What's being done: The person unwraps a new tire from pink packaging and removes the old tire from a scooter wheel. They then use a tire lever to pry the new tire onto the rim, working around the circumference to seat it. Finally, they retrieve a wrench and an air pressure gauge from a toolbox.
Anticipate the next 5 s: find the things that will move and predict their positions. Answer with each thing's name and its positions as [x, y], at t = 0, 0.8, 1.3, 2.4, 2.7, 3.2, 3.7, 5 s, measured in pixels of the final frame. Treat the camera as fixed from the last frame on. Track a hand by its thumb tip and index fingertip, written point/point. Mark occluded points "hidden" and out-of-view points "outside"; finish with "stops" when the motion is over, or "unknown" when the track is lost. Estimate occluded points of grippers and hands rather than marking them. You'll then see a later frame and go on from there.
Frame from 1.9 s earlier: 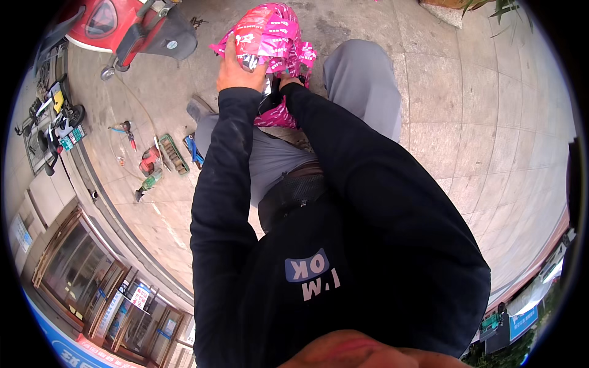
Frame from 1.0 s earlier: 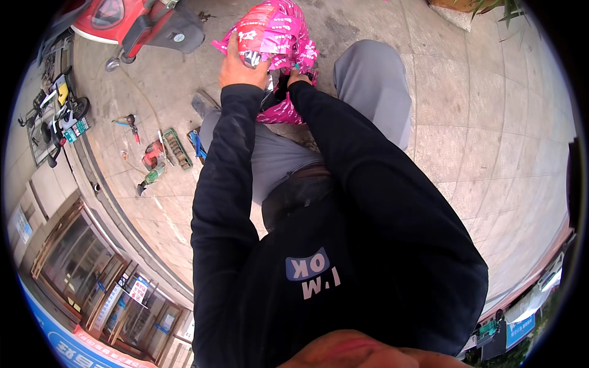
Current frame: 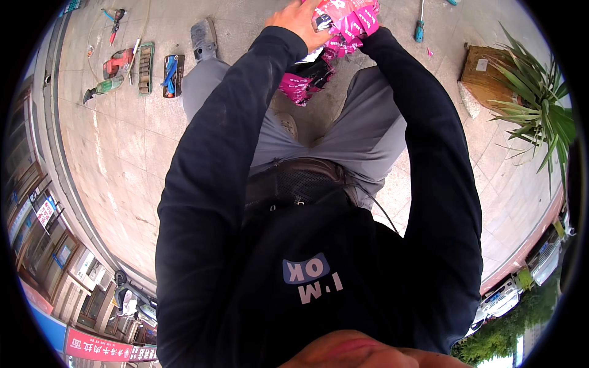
black tire: [322, 46] [337, 42] [344, 39] [359, 82] [361, 65] [351, 55] [360, 57] [332, 65]
pink tire wrapping: [342, 28] [357, 21] [366, 17] [363, 85] [367, 69] [354, 57] [367, 58] [345, 46]
teal-handled cutters: hidden hidden hidden [304, 25] [188, 76] [172, 80] stops
left hand: [328, 27]/outside [351, 17]/outside [358, 20]/outside [283, 7]/[298, 11] [179, 74]/[186, 70] [163, 77]/[149, 79] outside [286, 11]/[289, 15]
right hand: [329, 21]/[326, 5] [328, 21]/[334, 3] [338, 21]/[347, 6] [393, 53]/[408, 38] [400, 63]/[426, 50] [381, 53]/[394, 21] [412, 49]/[399, 45] [360, 53]/[337, 51]

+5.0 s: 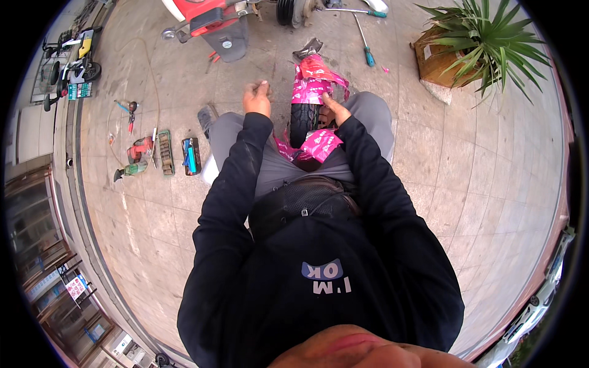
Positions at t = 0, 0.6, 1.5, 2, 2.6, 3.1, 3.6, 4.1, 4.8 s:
black tire: [311, 110] [329, 117] [324, 101] [318, 100] [316, 100] [318, 100] [339, 99] [339, 105] [328, 106]
pink tire wrapping: [315, 92] [332, 104] [327, 83] [321, 84] [322, 84] [326, 87] [356, 82] [358, 94] [342, 93]
torn strip of pink wrapping: hidden hidden hidden hidden hidden hidden [357, 36] [445, 132] [440, 109]
left hand: [265, 79]/[269, 82] [312, 78]/[314, 78] [309, 93]/[308, 98] [303, 93]/[304, 95] [304, 93]/[306, 92] [293, 96]/[299, 98] [340, 80]/[343, 91] [337, 65]/[344, 78] [328, 78]/[330, 86]
right hand: [326, 93]/[312, 99] [344, 92]/[332, 95] [345, 77]/[329, 83] [328, 87]/[326, 92] [327, 105]/[328, 84] [332, 106]/[328, 92] [412, 28]/[397, 29] [441, 140]/[466, 132] [344, 123]/[358, 88]

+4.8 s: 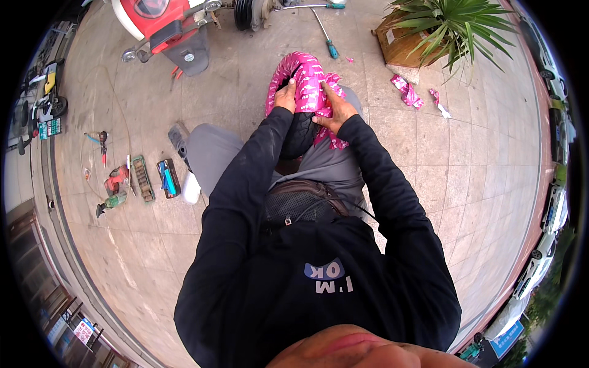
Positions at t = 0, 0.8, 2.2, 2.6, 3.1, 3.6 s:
black tire: [296, 106] [288, 111] [308, 98] [306, 108] [297, 116] [307, 107]
pink tire wrapping: [308, 90] [334, 77] [329, 88] [353, 73] [365, 47] [410, 48]
left hand: [292, 77]/[295, 86] [260, 68]/[263, 73] [307, 64]/[299, 77] [333, 34]/[338, 42] [278, 72]/[283, 87] [297, 65]/[306, 76]
right hand: [315, 120]/[324, 82] [340, 73]/[337, 72] [315, 113]/[340, 81] [309, 96]/[333, 59] [357, 40]/[363, 28] [421, 36]/[429, 23]

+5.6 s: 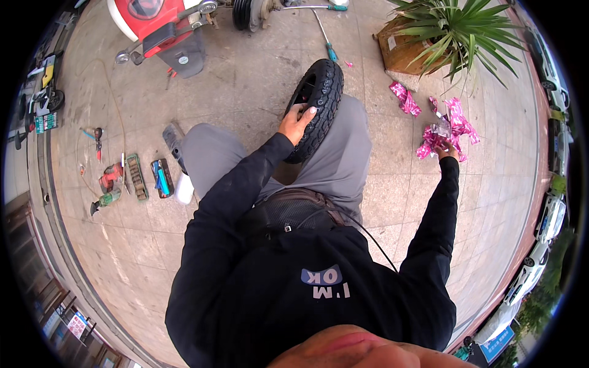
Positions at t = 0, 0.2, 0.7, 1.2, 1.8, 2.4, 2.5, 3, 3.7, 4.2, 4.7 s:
black tire: [314, 110] [321, 108] [350, 84] [361, 108] [368, 116] [387, 138] [379, 133] [373, 68] [390, 48] [399, 49] [381, 91]
pink tire wrapping: [446, 132] [473, 141] stops
small black tire spacer: hidden hidden [306, 93] [317, 103] [323, 100] [365, 101] [396, 111] [419, 117] [448, 127] stops
small black tire spacer: hidden hidden hidden hidden hidden hidden hidden hidden [387, 107] [424, 128] [411, 160]
left hand: [314, 108]/[307, 106] [334, 123]/[317, 103] [346, 177]/[339, 120] [345, 194]/[348, 143] [346, 193]/[356, 144] [349, 218]/[368, 166] [346, 213]/[364, 163] [333, 142]/[376, 123] [131, 16]/[137, 5] [291, 7]/[301, 3] [315, 54]/[316, 54]
right hand: [435, 147]/[442, 142] [392, 118]/[396, 110] [373, 36]/[361, 30] [393, 46]/[381, 40] [381, 104]/[399, 91] [345, 114]/[356, 83] [376, 118]/[396, 90] [421, 99]/[466, 97] [424, 100]/[464, 101] [439, 98]/[486, 98] [431, 128]/[466, 112]

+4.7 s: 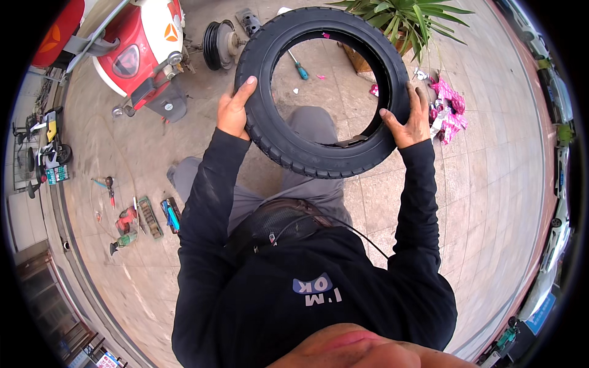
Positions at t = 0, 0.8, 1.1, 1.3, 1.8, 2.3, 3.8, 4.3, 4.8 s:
black tire: [324, 92] [297, 70] [294, 70] [282, 71] [290, 86] [289, 89] [278, 96] [293, 123] [245, 99]
small black tire spacer: [352, 141] [293, 109] [337, 87] [364, 101] [415, 134] stops
left hand: [255, 80]/[261, 78] [276, 77]/[240, 44] [269, 67]/[233, 41] [239, 68]/[215, 54] [231, 97]/[248, 99] [256, 108]/[256, 108] [158, 171]/[161, 132] [179, 189]/[155, 145] [226, 127]/[197, 108]
right hand: [385, 110]/[415, 83] [292, 117]/[296, 89] [329, 87]/[326, 70] [390, 81]/[428, 78] [307, 68]/[329, 32] [276, 80]/[286, 32] [400, 111]/[379, 80] [391, 108]/[367, 80] [302, 81]/[320, 69]

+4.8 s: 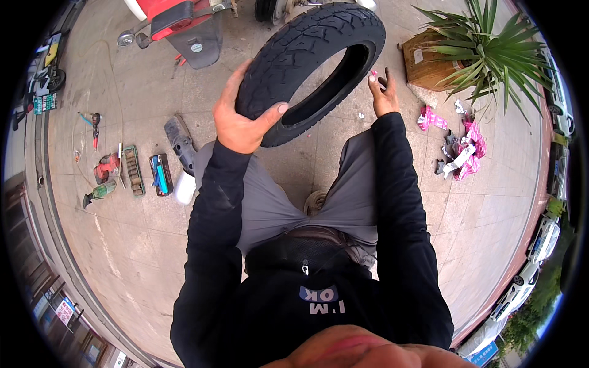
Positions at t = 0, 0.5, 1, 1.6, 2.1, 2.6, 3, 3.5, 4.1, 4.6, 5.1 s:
black tire: [311, 74] [257, 68] [250, 62] [253, 66] [253, 66] [253, 66] [253, 66] [253, 66] [260, 57] [261, 59] [254, 59]
green spray bottle with black nozzle: [100, 191] [100, 191] [100, 191] [100, 191] [103, 188] [82, 201] [156, 229] [349, 87] [334, 62] [325, 49] [308, 35]
left hand: [288, 106]/[250, 63] [241, 59]/[223, 37] [230, 63]/[206, 54] [149, 269]/[144, 272] [94, 190]/[100, 195] [74, 215]/[80, 213] [102, 256]/[109, 239] [217, 102]/[208, 95] [241, 87]/[209, 75] [244, 87]/[211, 85] [228, 68]/[202, 67]
right hand: [370, 76]/[388, 70] [343, 93]/[347, 86] [327, 112]/[331, 102] [301, 207]/[302, 194] [231, 176]/[239, 165] [144, 206]/[135, 183] [151, 268]/[112, 212] [318, 73]/[336, 75] [323, 62]/[331, 57] [323, 50]/[328, 45] [307, 44]/[307, 34]

